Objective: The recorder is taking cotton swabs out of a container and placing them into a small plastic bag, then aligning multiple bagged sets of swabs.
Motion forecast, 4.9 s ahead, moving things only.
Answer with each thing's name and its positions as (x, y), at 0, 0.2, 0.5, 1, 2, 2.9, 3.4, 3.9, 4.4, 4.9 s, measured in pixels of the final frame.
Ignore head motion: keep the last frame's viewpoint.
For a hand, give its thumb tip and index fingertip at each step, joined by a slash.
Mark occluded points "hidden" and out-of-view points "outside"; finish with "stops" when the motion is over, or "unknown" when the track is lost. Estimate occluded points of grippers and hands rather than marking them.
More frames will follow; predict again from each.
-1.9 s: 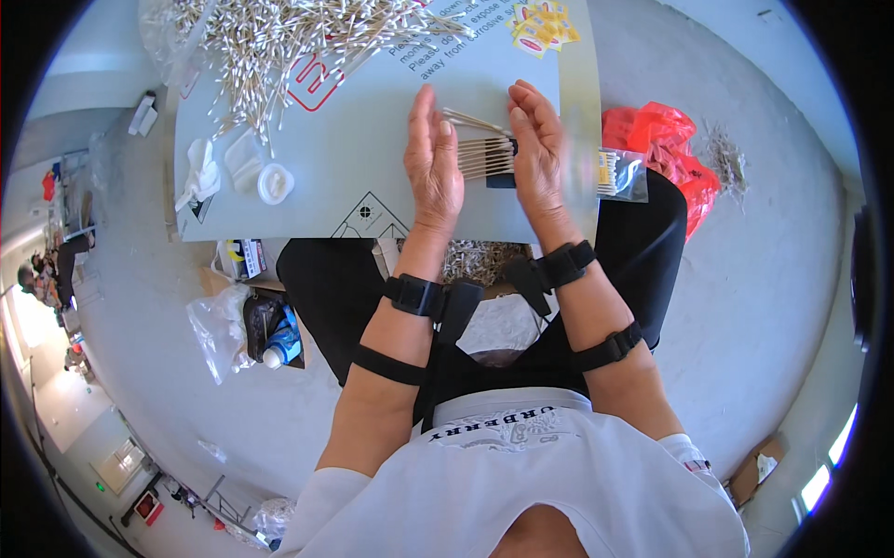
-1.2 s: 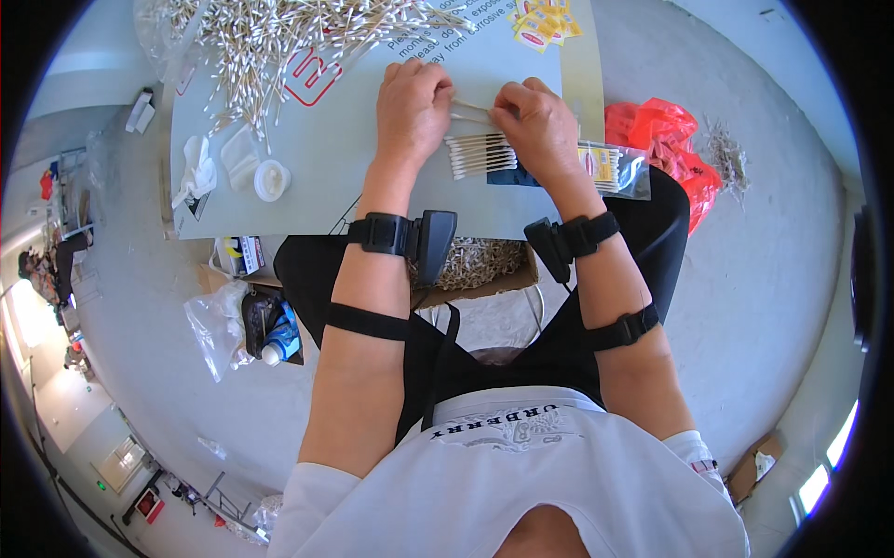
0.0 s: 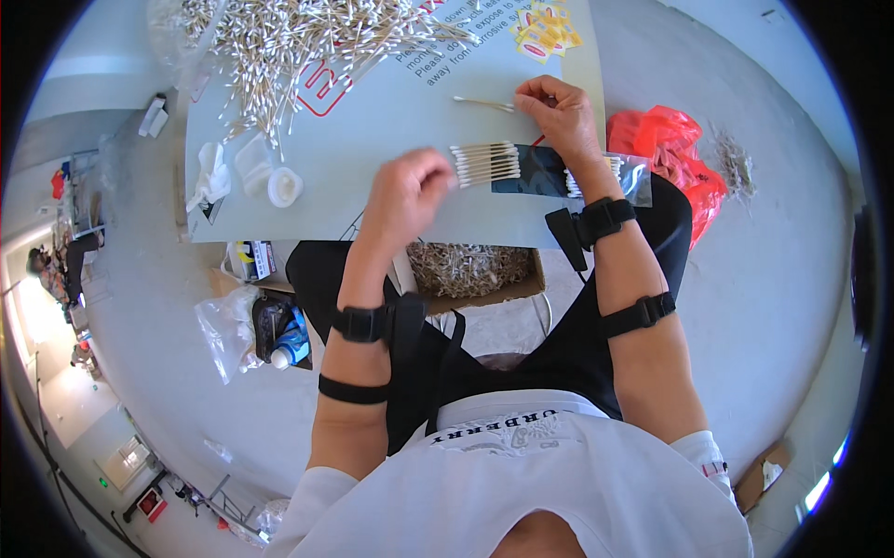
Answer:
row of cotton swabs: (485, 163) (485, 163) (485, 163) (485, 163) (494, 158) (491, 154) (498, 151) stops
left hand: (449, 185)/(446, 180) (416, 87)/(416, 85) (397, 51)/(404, 50) (430, 95)/(439, 84) (509, 184)/(492, 126) (423, 113)/(435, 83) (510, 196)/(488, 130) (512, 197)/(487, 129) (514, 192)/(491, 128) (489, 135)/(453, 87)
right hand: (518, 97)/(520, 98) (511, 113)/(513, 107) (509, 117)/(511, 112) (511, 107)/(510, 94) (533, 118)/(524, 109) (538, 118)/(528, 96) (528, 171)/(524, 164) (522, 172)/(526, 148) (525, 174)/(521, 130) (563, 137)/(548, 112)

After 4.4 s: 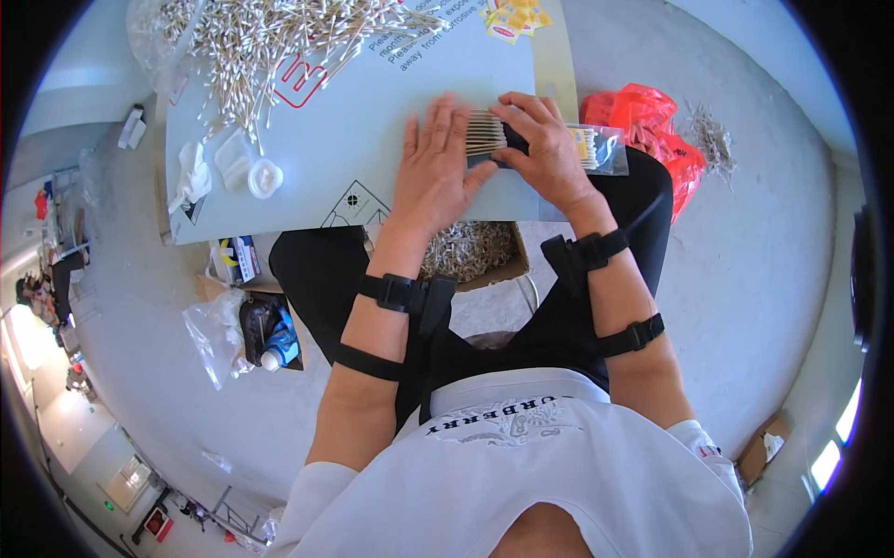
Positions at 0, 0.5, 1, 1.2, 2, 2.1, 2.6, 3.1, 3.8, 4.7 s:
row of cotton swabs: (478, 133) (475, 131) (472, 130) (473, 132) (487, 142) (487, 142) (489, 142) (493, 143) (519, 145) (535, 144)
clear swab bag with yellow label: (592, 148) (592, 148) (592, 148) (592, 148) (592, 148) (592, 148) (592, 148) (592, 148) (561, 146) (561, 145)
left hand: (492, 169)/(467, 107) (464, 110)/(427, 68) (517, 196)/(501, 125) (517, 193)/(491, 120) (498, 172)/(480, 115) (499, 168)/(478, 112) (473, 124)/(445, 85) unknown
right hand: (502, 151)/(497, 107) (538, 111)/(522, 89) (540, 121)/(520, 100) (521, 136)/(517, 118) (523, 118)/(508, 95) (530, 120)/(518, 96) (538, 112)/(527, 90) (509, 167)/(501, 128) (562, 139)/(573, 106) (577, 117)/(567, 117)

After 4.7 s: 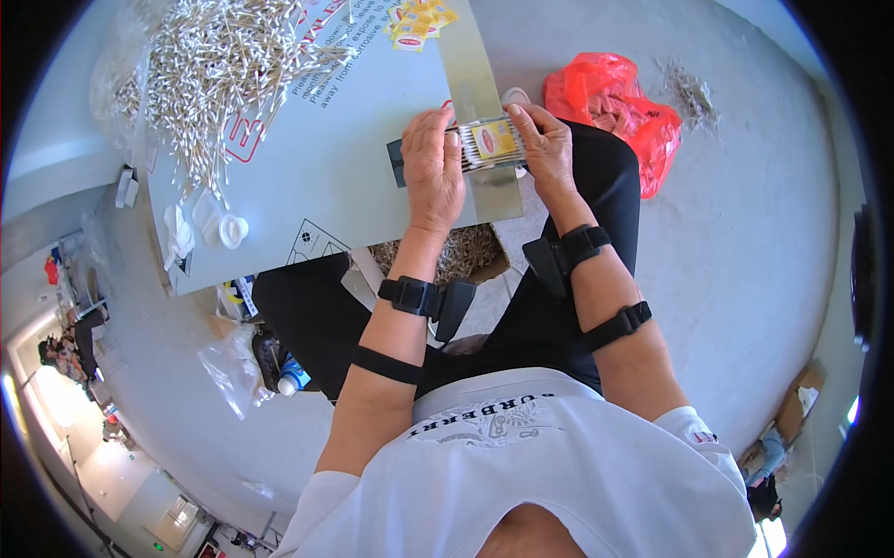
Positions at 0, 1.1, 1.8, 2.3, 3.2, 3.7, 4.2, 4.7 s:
clear swab bag with yellow label: (493, 141) (501, 140) (501, 140) (490, 144) (503, 140) (528, 147) (492, 141) (497, 139)
left hand: (456, 133)/(451, 107) (436, 122)/(425, 99) (442, 123)/(432, 99) (440, 121)/(434, 96) (465, 112)/(472, 88) (541, 167)/(518, 110) (293, 125)/(268, 110) (339, 163)/(325, 150)
right hand: (510, 107)/(503, 108) (532, 110)/(519, 114) (519, 162)/(514, 113) (505, 167)/(491, 118) (522, 106)/(512, 129) (532, 113)/(516, 119) (511, 114)/(513, 100) (385, 82)/(368, 62)

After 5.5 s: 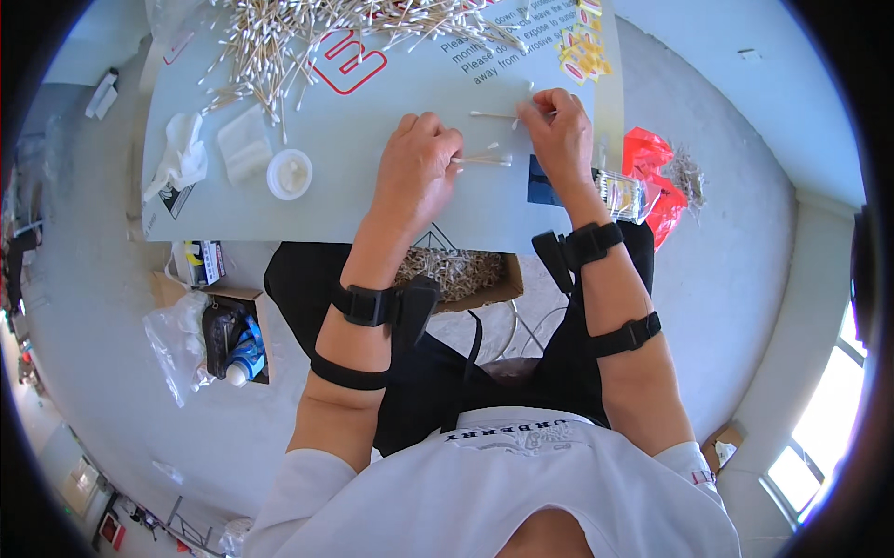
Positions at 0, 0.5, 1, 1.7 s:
small bunch of cotton swabs: (481, 159) (492, 172) (493, 175) (503, 169)
single cotton swab: (497, 116) (497, 144) hidden hidden
left hand: (451, 169)/(453, 155) (485, 172)/(493, 127) (475, 179)/(473, 166) (479, 180)/(478, 165)
right hand: (519, 111)/(536, 101) (502, 151)/(502, 139) (508, 162)/(515, 142) (520, 87)/(525, 83)

